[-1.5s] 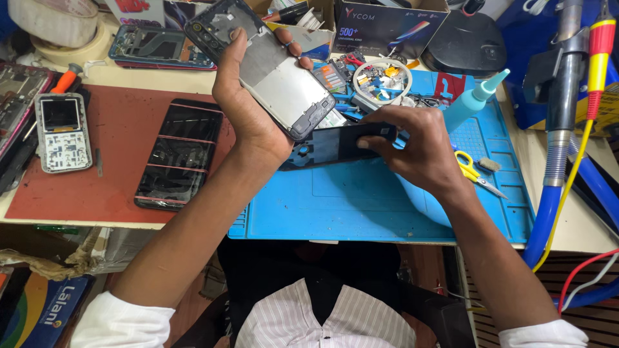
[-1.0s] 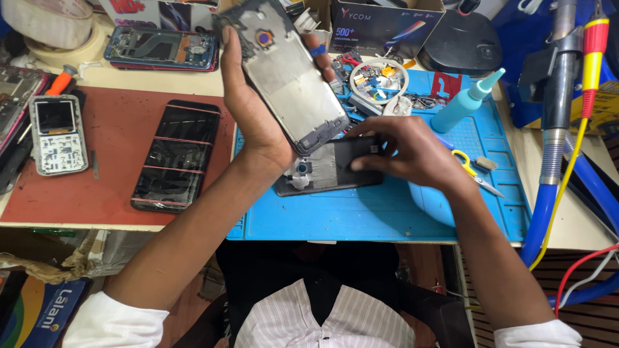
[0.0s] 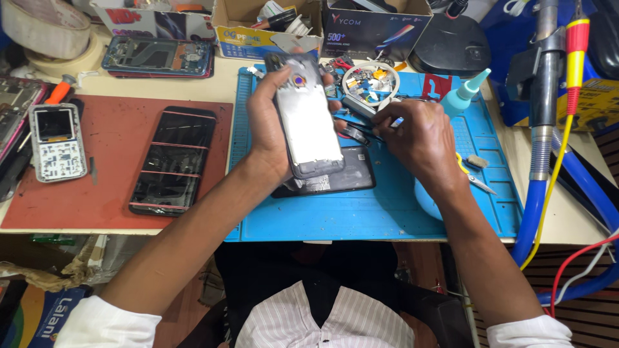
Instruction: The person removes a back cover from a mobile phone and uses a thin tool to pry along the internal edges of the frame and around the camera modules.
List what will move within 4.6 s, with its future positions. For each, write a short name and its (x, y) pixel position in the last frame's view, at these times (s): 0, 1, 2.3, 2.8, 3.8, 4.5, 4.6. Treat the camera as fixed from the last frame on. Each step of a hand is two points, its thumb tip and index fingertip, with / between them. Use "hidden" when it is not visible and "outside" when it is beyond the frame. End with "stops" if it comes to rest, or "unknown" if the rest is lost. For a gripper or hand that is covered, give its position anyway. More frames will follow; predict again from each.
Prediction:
smartphone with exposed silver internal frame: (305, 116) (324, 138) (327, 156) stops
gray electric screwdriver: (358, 108) (373, 81) (377, 82) (378, 80) (377, 84) stops
left hand: (283, 71)/(306, 52) (286, 64)/(338, 71) (302, 69)/(354, 90) (302, 72)/(352, 89) (296, 69)/(347, 93) stops
right hand: (379, 127)/(376, 120) (377, 90)/(360, 85) (375, 109)/(363, 88) (375, 109)/(364, 84) (372, 112)/(363, 90) stops

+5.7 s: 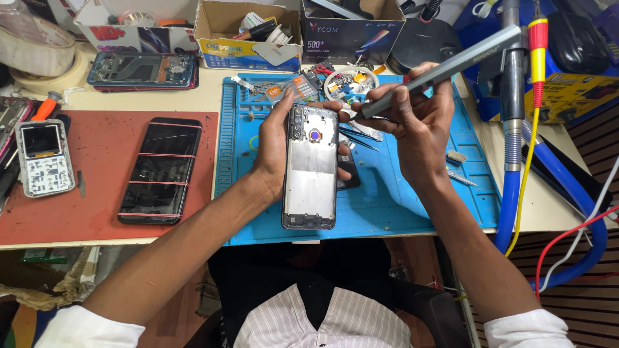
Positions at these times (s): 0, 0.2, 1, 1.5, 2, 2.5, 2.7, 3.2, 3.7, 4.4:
gray electric screwdriver: (437, 73) (439, 75) (430, 86) (424, 88) (425, 80) (425, 87) stops
left hand: (285, 87)/(342, 106) (288, 88)/(341, 108) (293, 92)/(347, 111) (294, 94)/(349, 115) (293, 94)/(348, 114) (291, 94)/(346, 112) (289, 93)/(345, 110) (292, 94)/(346, 114) stops
right hand: (401, 84)/(411, 75) (394, 90)/(410, 77) (371, 105)/(396, 90) (367, 105)/(387, 91) (373, 101)/(389, 87) (389, 93)/(388, 93) stops

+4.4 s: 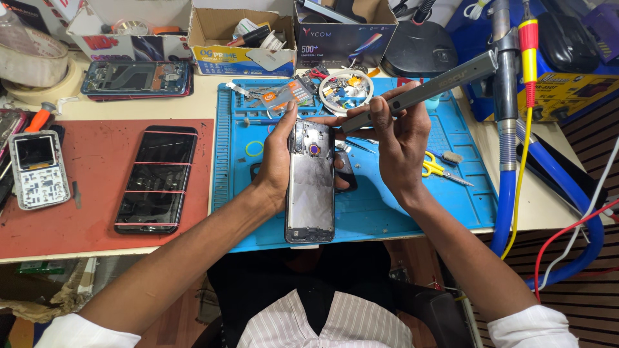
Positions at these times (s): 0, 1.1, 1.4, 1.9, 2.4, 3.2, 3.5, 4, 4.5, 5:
smartphone with exposed silver internal frame: (311, 181) (311, 182) (311, 182) (308, 178) (307, 175) (311, 174) (311, 176) (311, 173) stops
gray electric screwdriver: (419, 93) (426, 93) (429, 93) (435, 87) (427, 79) (357, 118) (351, 115) (356, 118) (364, 131) (364, 135)
left hand: (287, 103)/(340, 120) (287, 103)/(343, 119) (288, 104)/(344, 120) (283, 98)/(339, 114) (282, 95)/(337, 112) (321, 124)/(330, 110) (322, 127)/(333, 112) (318, 124)/(327, 109) (316, 116)/(328, 98) (316, 119)/(332, 109)
right hand: (379, 103)/(380, 102) (388, 99)/(388, 99) (390, 98)/(391, 97) (403, 91)/(399, 88) (399, 87)/(391, 86) (347, 143)/(345, 129) (351, 114)/(356, 109) (359, 137)/(345, 122) (360, 114)/(359, 108) (329, 288)/(324, 276)

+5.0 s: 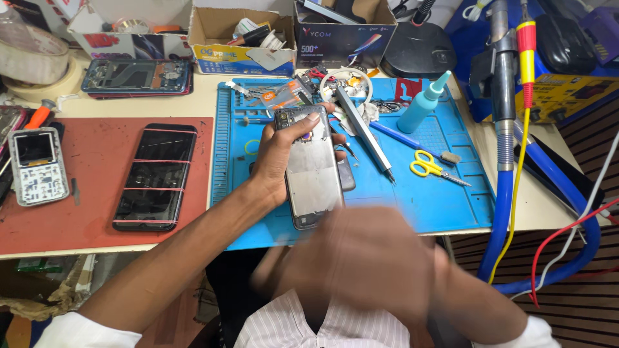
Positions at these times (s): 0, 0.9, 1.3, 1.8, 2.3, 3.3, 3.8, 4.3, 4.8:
thin black tweezers: (347, 148) (347, 148) (347, 148) (348, 149) (395, 76) (396, 107) (394, 113) (389, 110) (382, 99)
left hand: (316, 117)/(331, 108) (316, 123)/(333, 112) (316, 119)/(333, 110) (309, 112)/(325, 103) (318, 121)/(326, 97) (324, 134)/(332, 106) (327, 137)/(333, 106) (329, 140)/(333, 108) (329, 135)/(332, 109)
right hand: (328, 284)/(324, 271) outside (320, 204)/(333, 195) (329, 135)/(325, 138) (373, 93)/(377, 81) (353, 113)/(369, 102) (352, 113)/(370, 107) (350, 115)/(365, 105) (357, 111)/(368, 101)

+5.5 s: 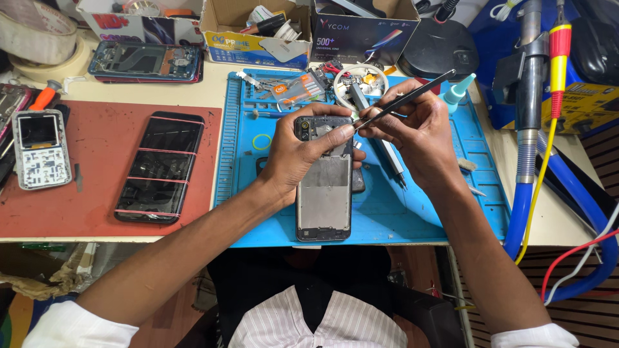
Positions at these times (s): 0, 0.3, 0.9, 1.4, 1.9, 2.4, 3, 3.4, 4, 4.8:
smartphone with exposed silver internal frame: (324, 178) (324, 179) (324, 175) (297, 154) hidden hidden (320, 162) (328, 170) (324, 181) (325, 180)
thin black tweezers: (405, 99) (405, 99) (430, 91) (422, 97) (415, 101) (422, 102) (453, 94) (453, 98) (398, 120) (402, 110)
left hand: (349, 132)/(350, 114) (348, 130)/(349, 115) (337, 130)/(342, 110) (327, 128)/(345, 101) (326, 166)/(325, 131) (330, 174)/(335, 157) (362, 139)/(377, 110) (362, 136)/(368, 113) (357, 161)/(362, 124) (355, 153)/(362, 127)
right hand: (377, 112)/(386, 100) (379, 111)/(387, 99) (401, 99)/(407, 87) (385, 103)/(393, 94) (381, 110)/(387, 99) (385, 108)/(391, 100) (420, 92)/(422, 85) (415, 100)/(421, 91) (363, 125)/(372, 122) (379, 107)/(381, 125)

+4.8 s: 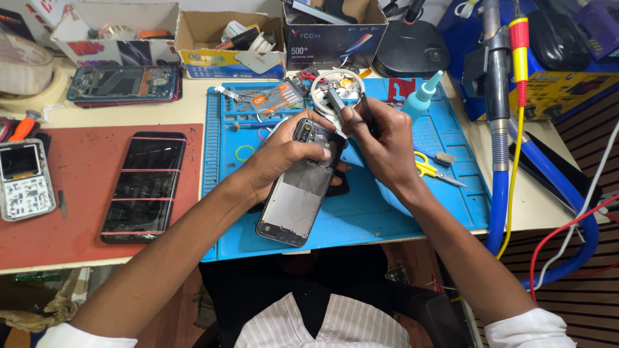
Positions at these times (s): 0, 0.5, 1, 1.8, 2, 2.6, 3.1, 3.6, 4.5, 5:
smartphone with exposed silver internal frame: (301, 183) (302, 182) (300, 183) (300, 183) (299, 181) (297, 174) (301, 171) (309, 176) (308, 161) (308, 161)
gray electric screwdriver: (338, 102) (338, 102) (338, 102) (338, 102) (338, 102) (338, 102) (355, 108) (361, 88) (415, 97) (412, 97)
thin black tweezers: (368, 111) (361, 118) (361, 119) (366, 114) (360, 103) hidden hidden hidden (367, 150) (367, 150)
left hand: (326, 155)/(332, 130) (324, 154)/(333, 130) (323, 155)/(329, 131) (322, 151)/(328, 131) (318, 144)/(325, 127) (280, 90)/(324, 113) (275, 91)/(317, 106) (319, 158)/(339, 130) (324, 150)/(320, 99) (322, 155)/(320, 100)
right hand: (346, 110)/(351, 127) (335, 122)/(344, 125) (335, 124)/(345, 128) (343, 122)/(345, 116) (351, 117)/(348, 97) (352, 123)/(363, 112) (362, 110)/(350, 118) (370, 108)/(353, 95) (380, 107)/(396, 96) (373, 109)/(391, 98)

